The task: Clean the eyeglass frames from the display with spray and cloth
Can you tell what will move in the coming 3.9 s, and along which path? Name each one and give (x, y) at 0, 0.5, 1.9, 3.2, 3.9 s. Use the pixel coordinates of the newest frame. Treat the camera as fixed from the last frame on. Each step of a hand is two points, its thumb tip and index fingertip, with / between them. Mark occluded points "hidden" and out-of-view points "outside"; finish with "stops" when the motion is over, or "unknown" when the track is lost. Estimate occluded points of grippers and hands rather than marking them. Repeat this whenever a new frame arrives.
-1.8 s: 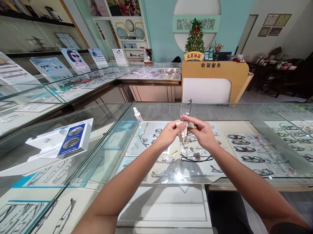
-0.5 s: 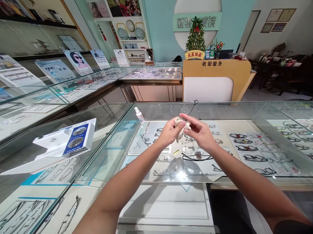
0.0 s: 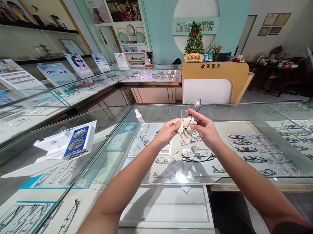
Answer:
black half-rim eyeglasses: (191, 119) (194, 119) (172, 111) (192, 117) (186, 121)
cream cleaning cloth: (186, 129) (194, 127) (200, 113) (225, 123) (225, 123)
left hand: (183, 120)/(187, 124) (190, 133)/(193, 131) (175, 115)/(175, 112) (190, 130)/(186, 123) (188, 128)/(180, 113)
right hand: (190, 127)/(188, 110) (195, 123)/(193, 106) (210, 113)/(206, 105) (192, 119)/(191, 122) (194, 125)/(194, 131)

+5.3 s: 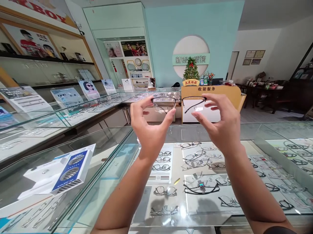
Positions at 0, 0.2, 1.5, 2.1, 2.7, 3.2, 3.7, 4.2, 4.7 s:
black half-rim eyeglasses: (179, 103) (180, 104) (183, 102) (183, 103) (182, 102) (180, 102) (183, 104) (183, 108) (183, 113)
left hand: (173, 111)/(153, 98) (175, 111)/(156, 99) (176, 112)/(158, 101) (180, 115)/(160, 101) (178, 115)/(157, 98) (176, 113)/(157, 97) (178, 115)/(161, 99) (185, 121)/(173, 100) (188, 124)/(178, 101)
right hand: (194, 113)/(200, 97) (194, 114)/(200, 100) (199, 111)/(202, 96) (199, 111)/(201, 96) (196, 112)/(202, 97) (196, 110)/(199, 97) (213, 103)/(200, 100) (196, 110)/(193, 110) (190, 118)/(190, 122)

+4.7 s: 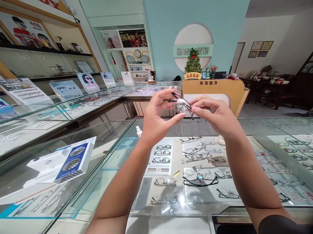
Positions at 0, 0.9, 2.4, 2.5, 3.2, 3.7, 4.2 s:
black half-rim eyeglasses: (183, 104) (187, 100) (200, 164) (198, 162) (200, 166) stops
clear thin-framed eyeglasses: hidden hidden hidden hidden hidden (204, 153) (201, 130)
left hand: (188, 116)/(178, 91) (191, 109)/(190, 109) (200, 164)/(198, 163) (199, 162)/(196, 161) (201, 165)/(200, 165) (199, 154)/(198, 155) (197, 132)/(194, 136)
right hand: (191, 109)/(191, 115) (191, 107)/(187, 108) (211, 102)/(227, 116) (211, 102)/(228, 116) (206, 104)/(221, 118) (209, 103)/(229, 118) (200, 105)/(213, 123)

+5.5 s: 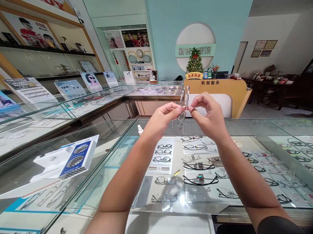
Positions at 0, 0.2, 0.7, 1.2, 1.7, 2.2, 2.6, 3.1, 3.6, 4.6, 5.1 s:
clear thin-framed eyeglasses: (185, 107) (185, 107) (181, 105) (172, 104) (182, 110) (184, 112) (183, 112) (187, 115) (182, 115) (186, 111) (213, 119)
left hand: (183, 108)/(182, 112) (183, 107)/(182, 111) (181, 105)/(178, 110) (172, 101)/(169, 107) (181, 109)/(176, 115) (182, 112)/(178, 118) (182, 114)/(178, 119) (183, 115)/(178, 120) (182, 118)/(176, 123) (187, 112)/(186, 114) (209, 125)/(209, 120)
right hand: (192, 110)/(194, 109) (188, 109)/(192, 109) (188, 110)/(191, 112) (193, 124)/(190, 132) (185, 116)/(194, 111) (187, 114)/(196, 109) (186, 115)/(196, 110) (182, 120)/(194, 111) (210, 103)/(195, 115) (180, 118)/(180, 116) (210, 122)/(207, 126)

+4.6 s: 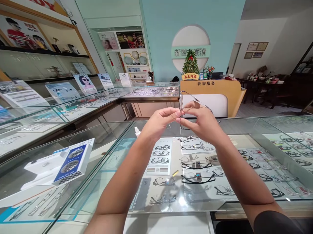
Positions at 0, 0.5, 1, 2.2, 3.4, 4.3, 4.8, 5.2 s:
clear thin-framed eyeglasses: (181, 112) (208, 119) (230, 124) (222, 131) (175, 155) (184, 145) (219, 129) (245, 120)
small white spray bottle: (138, 133) (138, 133) (138, 133) hidden (160, 151) (150, 144) (144, 144) (139, 143)
left hand: (183, 113)/(182, 116) (204, 125)/(204, 120) (221, 126)/(216, 123) unknown
right hand: (176, 119)/(176, 118) (205, 122)/(203, 126) (227, 126)/(220, 130) (217, 132)/(215, 137) (173, 157)/(169, 162) (184, 145)/(178, 148) (221, 126)/(215, 127) (247, 117)/(240, 118)

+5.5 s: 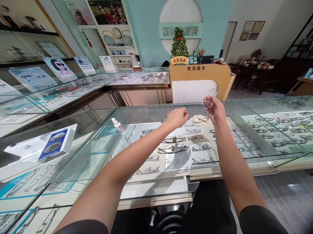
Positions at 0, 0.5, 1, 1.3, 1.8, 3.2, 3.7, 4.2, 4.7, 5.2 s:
clear thin-framed eyeglasses: (210, 98) (211, 98) (203, 100) (181, 106) (150, 111) (151, 109) (162, 104) (160, 108) (158, 109) (157, 110)
cream cleaning cloth: (200, 120) (200, 119) (180, 92) (154, 108) (141, 127) (153, 131) (164, 120) (158, 122) (159, 122) (156, 121)
left hand: (187, 115)/(186, 117) (203, 114)/(202, 116) (174, 82)/(173, 85) (148, 92)/(147, 95) (133, 120)/(133, 123) (153, 118)/(155, 123) (163, 108)/(165, 115) (161, 114)/(163, 116) (159, 117)/(164, 117) (157, 113)/(162, 117)
right hand: (211, 96)/(207, 98) (212, 95)/(207, 97) (205, 98)/(200, 100) (182, 104)/(179, 106) (147, 112)/(144, 116) (153, 112)/(148, 116) (164, 104)/(158, 106) (158, 108)/(158, 112) (159, 110)/(156, 111) (157, 112)/(153, 112)

